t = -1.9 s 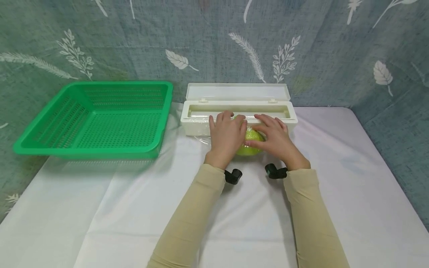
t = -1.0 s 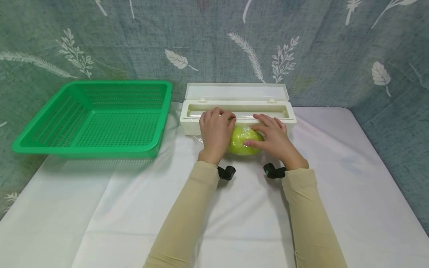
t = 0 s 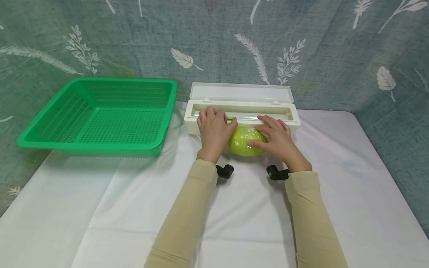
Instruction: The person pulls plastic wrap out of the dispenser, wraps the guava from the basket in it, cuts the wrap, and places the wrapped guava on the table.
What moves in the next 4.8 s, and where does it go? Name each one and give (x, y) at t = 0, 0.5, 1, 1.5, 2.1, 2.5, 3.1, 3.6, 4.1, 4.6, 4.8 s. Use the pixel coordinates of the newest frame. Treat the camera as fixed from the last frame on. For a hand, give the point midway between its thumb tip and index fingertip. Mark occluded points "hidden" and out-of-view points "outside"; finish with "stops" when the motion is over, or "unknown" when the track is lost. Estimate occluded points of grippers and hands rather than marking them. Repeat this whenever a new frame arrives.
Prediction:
small green slide cutter: (230, 118) (228, 118) (225, 118) (224, 118) (222, 118) (219, 117) (215, 118) (214, 117) (212, 118) (210, 117) (208, 117)
left hand: (222, 122) (219, 122) (213, 111) (209, 109) (206, 109) (205, 110) (203, 109) (200, 110) stops

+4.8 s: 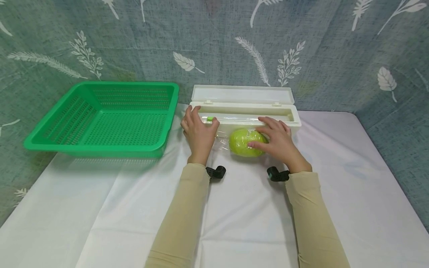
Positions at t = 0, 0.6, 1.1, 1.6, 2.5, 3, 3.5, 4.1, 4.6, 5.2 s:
small green slide cutter: (210, 118) (205, 119) (203, 118) (200, 118) hidden hidden hidden (194, 119) stops
left hand: (200, 113) (197, 114) (195, 113) (193, 113) (190, 112) (187, 112) (191, 110) (192, 135) (198, 138) (204, 133)

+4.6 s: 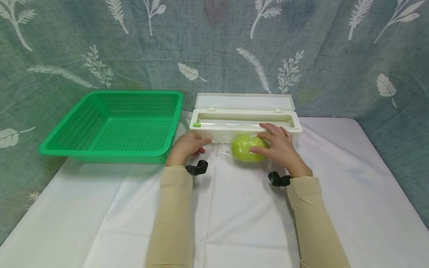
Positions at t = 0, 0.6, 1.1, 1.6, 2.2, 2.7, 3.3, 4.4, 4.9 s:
clear plastic wrap sheet: (239, 144) (240, 145) (241, 144) (246, 144) (249, 143) (252, 145) (254, 147) (257, 145) (257, 146)
left hand: (201, 143) (207, 138) (212, 133) (223, 132) (233, 131) (243, 134) (247, 143) (247, 139) (246, 138)
right hand: (245, 144) (245, 144) (245, 144) (245, 146) (246, 145) (246, 145) (245, 142) (257, 138) (263, 151)

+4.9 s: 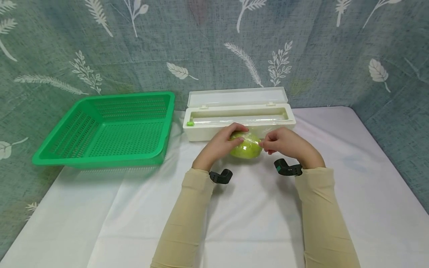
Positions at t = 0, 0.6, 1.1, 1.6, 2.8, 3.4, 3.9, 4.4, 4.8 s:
clear plastic wrap sheet: (250, 142) (249, 145) (250, 145) (260, 147) (251, 142) (245, 141) (242, 143) stops
left hand: (238, 135) (238, 140) (242, 139) (241, 140) (230, 141) stops
right hand: (256, 147) (255, 157) (254, 156) (274, 142) (259, 126) (249, 120) (237, 128) (231, 141) (233, 147)

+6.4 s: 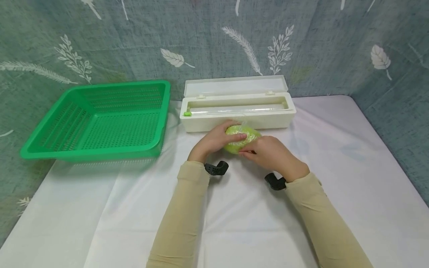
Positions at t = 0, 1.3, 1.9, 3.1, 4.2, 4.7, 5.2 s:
clear plastic wrap sheet: (243, 138) (248, 144) (247, 146) (243, 143) stops
left hand: (236, 130) (247, 135) (243, 134) (227, 132) (220, 136) stops
right hand: (233, 155) (238, 128) (237, 137) (235, 138) (237, 140) (237, 141) unknown

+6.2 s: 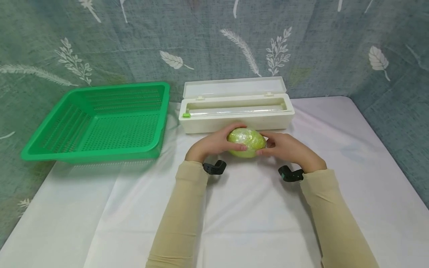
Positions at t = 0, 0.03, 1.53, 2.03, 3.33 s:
left hand: (238, 137) (238, 137) (235, 128) stops

